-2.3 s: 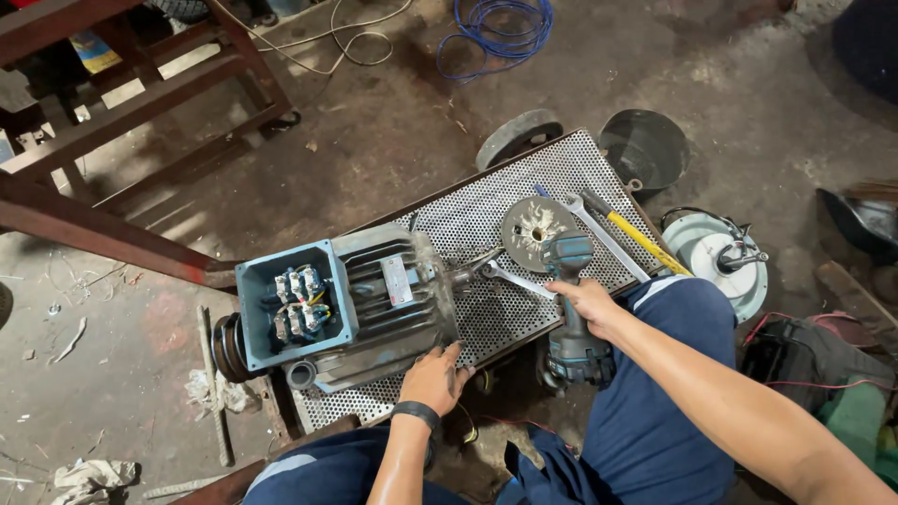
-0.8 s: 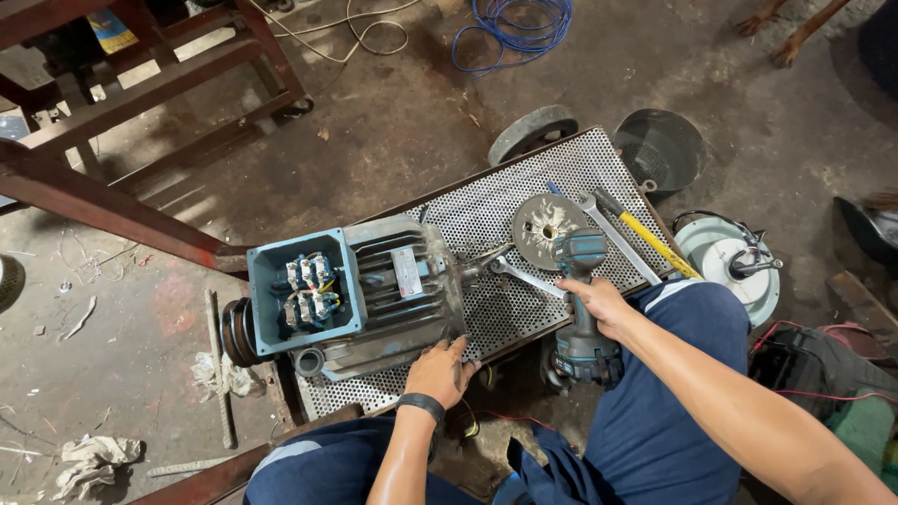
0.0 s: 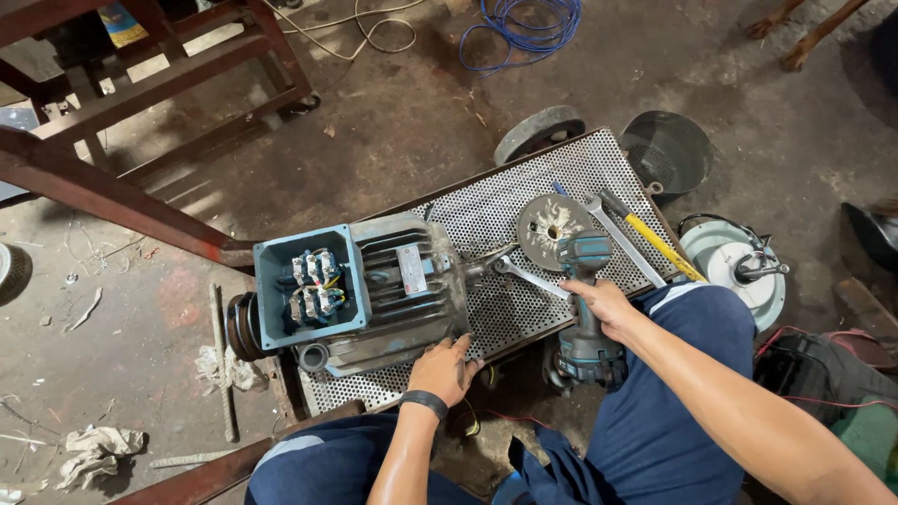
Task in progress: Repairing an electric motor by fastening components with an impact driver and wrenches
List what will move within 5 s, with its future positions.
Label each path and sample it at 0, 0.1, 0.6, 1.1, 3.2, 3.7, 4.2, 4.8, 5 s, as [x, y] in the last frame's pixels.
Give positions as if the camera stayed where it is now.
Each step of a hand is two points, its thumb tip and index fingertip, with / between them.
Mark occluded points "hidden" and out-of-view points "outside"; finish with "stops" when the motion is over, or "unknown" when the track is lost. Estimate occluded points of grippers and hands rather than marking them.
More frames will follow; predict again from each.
teal cordless impact driver: [588, 302] [587, 301] [586, 300] [584, 300] hidden hidden [694, 237] [716, 219] [717, 223]

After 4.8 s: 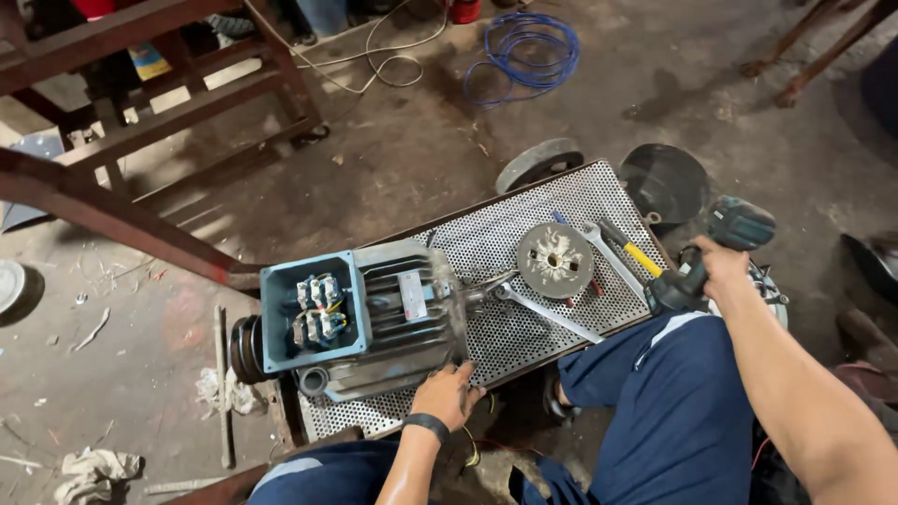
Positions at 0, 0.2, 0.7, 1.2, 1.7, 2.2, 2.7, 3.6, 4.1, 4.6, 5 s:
teal cordless impact driver: [713, 250] [714, 253] [711, 251] [708, 252] [709, 252] [707, 252] [704, 252] [709, 244] [711, 248] [701, 252] [674, 263]
left hand: [477, 390]/[469, 370] [478, 393]/[471, 369] [478, 393]/[472, 371] [477, 395]/[471, 369] [478, 394]/[470, 374] [478, 395]/[471, 371] [478, 396]/[470, 374] [479, 395]/[470, 377] [509, 362]/[499, 348] [674, 196]/[661, 200] [823, 99]/[777, 113]
right hand: [699, 246]/[699, 239] [698, 245]/[700, 242] [696, 246]/[697, 239] [695, 249]/[695, 241] [694, 248]/[695, 241] [698, 266]/[691, 242] [689, 247]/[689, 241] [689, 235]/[695, 229] [691, 239]/[698, 233] [676, 241]/[699, 236] [683, 257]/[684, 254]

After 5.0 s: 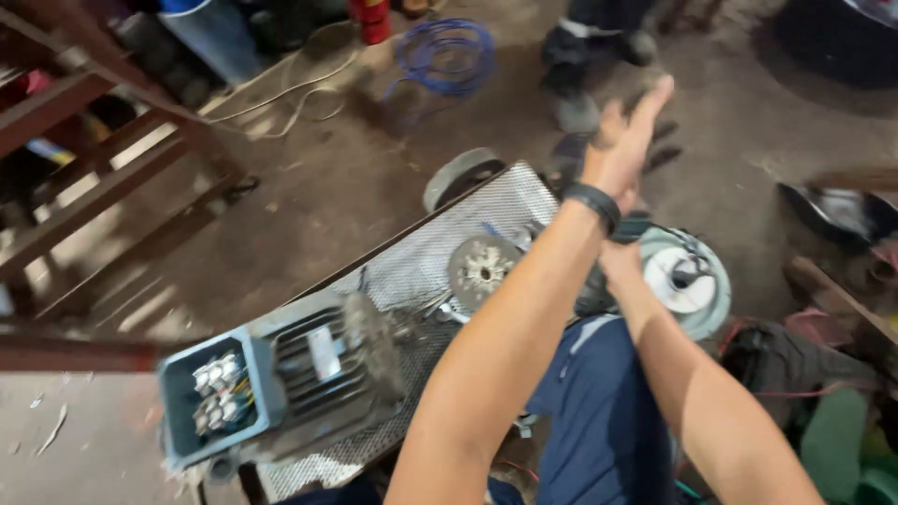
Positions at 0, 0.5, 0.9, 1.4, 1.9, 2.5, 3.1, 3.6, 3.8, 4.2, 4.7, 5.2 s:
teal cordless impact driver: [617, 245] [660, 239] [643, 235] [526, 314] [491, 323] [489, 324] [483, 338] [470, 373] [460, 360] [476, 371] [479, 349] [464, 346]
black impact socket: hidden hidden hidden [423, 233] [396, 264] [397, 288] [397, 300] hidden hidden hidden [376, 336] [369, 332]
left hand: [668, 87]/[651, 96] [769, 27]/[773, 24] [602, 116]/[603, 95] [437, 231]/[439, 223] [407, 263]/[402, 256] [384, 269]/[401, 286] [386, 295]/[396, 297] [397, 328]/[393, 323] [391, 331]/[390, 324] [350, 336]/[350, 335] [361, 321]/[380, 323] [378, 321]/[378, 315]
right hand: [624, 239]/[627, 234] [626, 239]/[633, 233] [622, 238]/[629, 222] [483, 314]/[492, 326] [457, 341]/[466, 339] [458, 348]/[465, 350] [438, 360]/[462, 365] [461, 400]/[442, 395] [459, 391]/[442, 385] [469, 396]/[456, 389] [460, 376]/[459, 368] [453, 380]/[450, 368]

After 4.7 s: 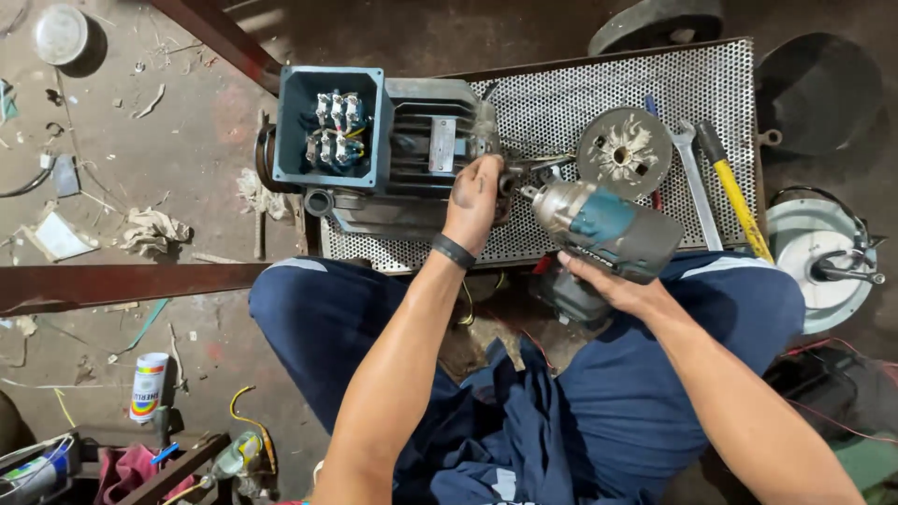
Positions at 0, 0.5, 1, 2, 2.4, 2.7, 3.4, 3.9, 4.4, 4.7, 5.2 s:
teal cordless impact driver: [603, 244] [583, 235] [565, 255] [616, 254] [610, 255] [601, 252] [609, 227] [585, 217] [581, 220] stops
black impact socket: [505, 182] [496, 176] [488, 170] [503, 173] [505, 163] [500, 155] [545, 166] [520, 162] stops
left hand: [500, 159]/[512, 172] [511, 169]/[503, 164] [507, 182]/[496, 181] [502, 153]/[512, 166] [506, 163]/[511, 170] [500, 159]/[509, 161] [546, 179]/[552, 176] [537, 161]/[540, 169] stops
right hand: [570, 260]/[568, 253] [555, 262]/[556, 250] [546, 285]/[538, 250] [625, 236]/[598, 213] [560, 264]/[568, 288] [560, 262]/[562, 219] [589, 231]/[569, 226] [574, 207]/[544, 209] [571, 211]/[548, 214] stops

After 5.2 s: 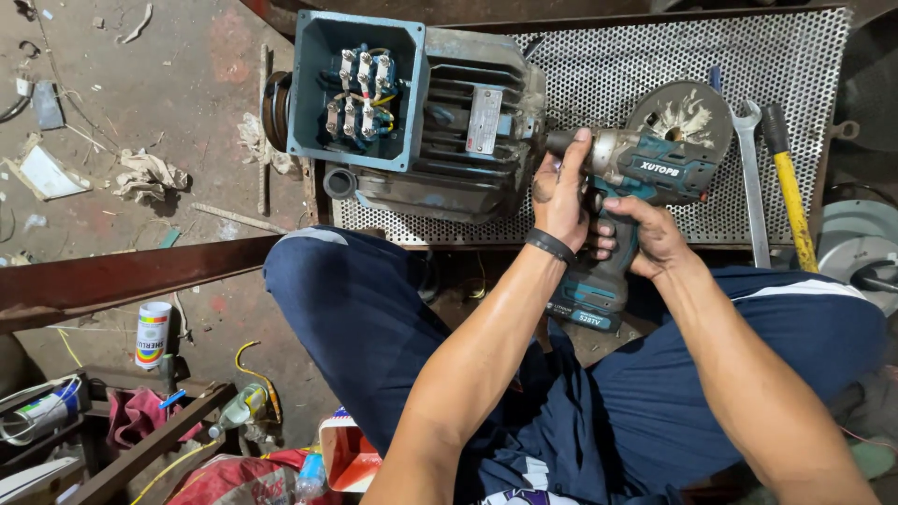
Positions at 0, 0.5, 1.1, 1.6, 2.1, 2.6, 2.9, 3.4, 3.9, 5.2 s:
teal cordless impact driver: [626, 213] [626, 211] [621, 211] [621, 210] [614, 196] [616, 184] [615, 192] [614, 195] [621, 197] [614, 201]
black impact socket: [558, 142] [559, 140] [556, 142] [556, 142] [547, 134] [546, 143] [544, 141] [548, 143] [554, 147] [540, 141]
left hand: [586, 143]/[581, 149] [583, 138]/[579, 143] [581, 137]/[578, 143] [581, 134]/[578, 141] [571, 129]/[578, 147] [565, 136]/[559, 151] [563, 126]/[568, 150] [576, 129]/[574, 149] [583, 135]/[584, 151] [562, 123]/[562, 147]
right hand: [616, 203]/[596, 208] [620, 199]/[587, 204] [616, 199]/[587, 203] [616, 196]/[597, 209] [604, 179]/[596, 196] [588, 193]/[588, 187] [600, 191]/[597, 200] [596, 193]/[599, 206] [609, 198]/[612, 211] [597, 182]/[596, 201]

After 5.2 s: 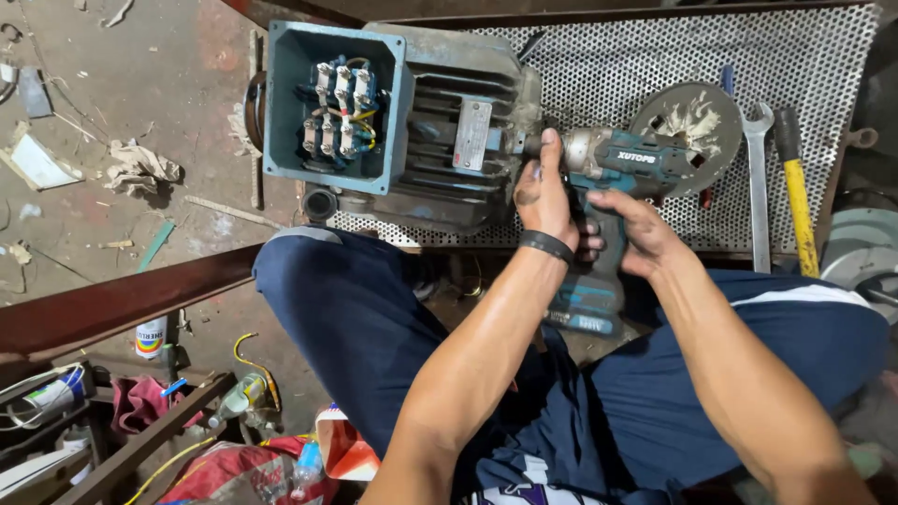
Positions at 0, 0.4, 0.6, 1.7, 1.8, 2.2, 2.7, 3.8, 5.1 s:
teal cordless impact driver: [612, 210] [610, 205] [613, 203] [609, 200] [622, 204] [648, 206] [638, 191] [561, 263] [557, 255]
black impact socket: [535, 144] [533, 143] [537, 140] [531, 138] [548, 140] [581, 140] [581, 127] [518, 214] [515, 207]
left hand: [557, 128]/[559, 149] [563, 129]/[562, 153] [569, 122]/[553, 151] [552, 123]/[560, 144] [570, 122]/[578, 142] [612, 133]/[601, 135] [521, 145]/[523, 121] [525, 236]/[504, 226] [519, 196]/[505, 216]
right hand: [594, 190]/[592, 210] [594, 185]/[592, 206] [597, 189]/[594, 210] [588, 186]/[585, 202] [606, 184]/[600, 201] [638, 189]/[623, 205] [628, 182]/[609, 185] [555, 235]/[541, 246] [545, 233]/[539, 242]

